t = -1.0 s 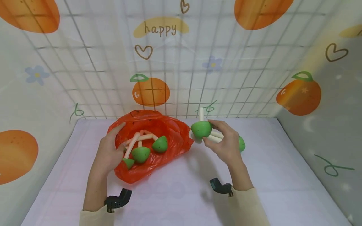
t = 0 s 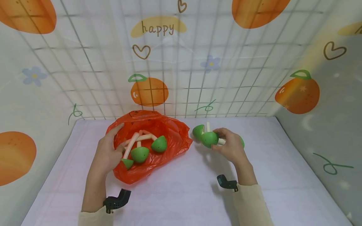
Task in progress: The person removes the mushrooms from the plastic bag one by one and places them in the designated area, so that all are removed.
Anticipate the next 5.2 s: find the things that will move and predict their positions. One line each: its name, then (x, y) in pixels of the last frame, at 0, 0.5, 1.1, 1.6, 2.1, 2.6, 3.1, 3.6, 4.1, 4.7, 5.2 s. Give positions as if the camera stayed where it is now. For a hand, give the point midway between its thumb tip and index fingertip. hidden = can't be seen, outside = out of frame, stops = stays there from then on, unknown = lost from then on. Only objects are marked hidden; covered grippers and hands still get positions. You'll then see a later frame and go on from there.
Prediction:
green-capped toy mushroom: (209, 136) (209, 139) (209, 140) (210, 141) (212, 143) (214, 143) (219, 144) stops
right hand: (223, 138) (223, 140) (222, 143) (223, 144) (224, 143) (226, 142) (226, 138) (214, 136) (195, 137) (177, 139) (173, 140)

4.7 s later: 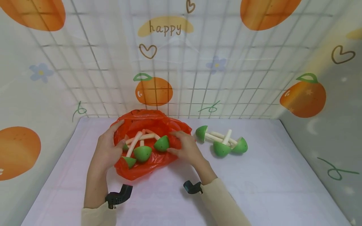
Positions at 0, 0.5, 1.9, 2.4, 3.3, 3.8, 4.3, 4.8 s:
green-capped toy mushroom: (159, 142) (159, 141) (163, 139) (170, 136) (214, 123) (240, 120) (251, 125) (255, 131)
right hand: (181, 140) (176, 141) (179, 140) (186, 137) (227, 126) (253, 123) (265, 127) (268, 133)

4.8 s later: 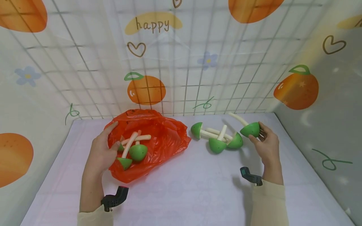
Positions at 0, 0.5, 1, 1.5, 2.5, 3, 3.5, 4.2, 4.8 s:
green-capped toy mushroom: (248, 127) (249, 133) (248, 136) stops
right hand: (263, 128) (263, 133) (262, 135) (261, 135) (264, 129) (252, 122) (225, 123) (189, 133) (165, 142)

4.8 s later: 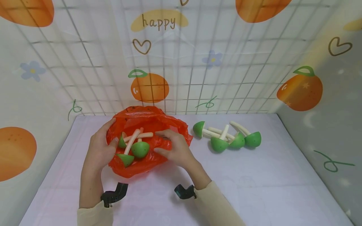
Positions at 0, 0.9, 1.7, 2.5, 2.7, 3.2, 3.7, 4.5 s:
green-capped toy mushroom: (127, 153) (127, 153) (126, 152) (127, 153) (127, 152) (126, 150) (130, 148) (143, 144)
right hand: (168, 140) (144, 151) (137, 157) (135, 158) (135, 159) (134, 157) (140, 153) (154, 148)

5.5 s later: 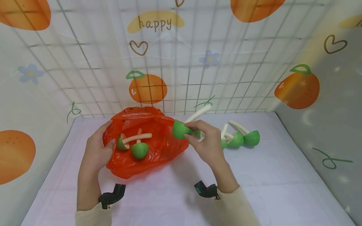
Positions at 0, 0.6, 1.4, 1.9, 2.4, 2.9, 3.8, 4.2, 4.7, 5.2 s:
green-capped toy mushroom: (185, 126) (202, 127) (203, 134) (203, 136) (201, 137) stops
right hand: (196, 130) (212, 129) (212, 134) (213, 135) (211, 137) (210, 137) (210, 132) (198, 134) (172, 143) (152, 146)

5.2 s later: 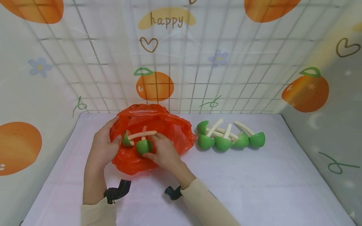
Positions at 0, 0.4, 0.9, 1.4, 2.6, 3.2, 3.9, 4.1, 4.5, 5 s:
green-capped toy mushroom: (144, 144) (144, 144) (143, 144) (142, 144) (153, 152) (161, 151) (165, 151) (166, 152) (173, 152) (179, 150)
green-capped toy mushroom: (132, 137) (132, 137) (132, 137) (132, 137) (139, 143) (145, 143) (146, 146) (145, 148) (147, 148) (150, 147)
right hand: (158, 144) (157, 145) (157, 145) (156, 145) (167, 154) (174, 153) (179, 155) (181, 156) (186, 156) (193, 154)

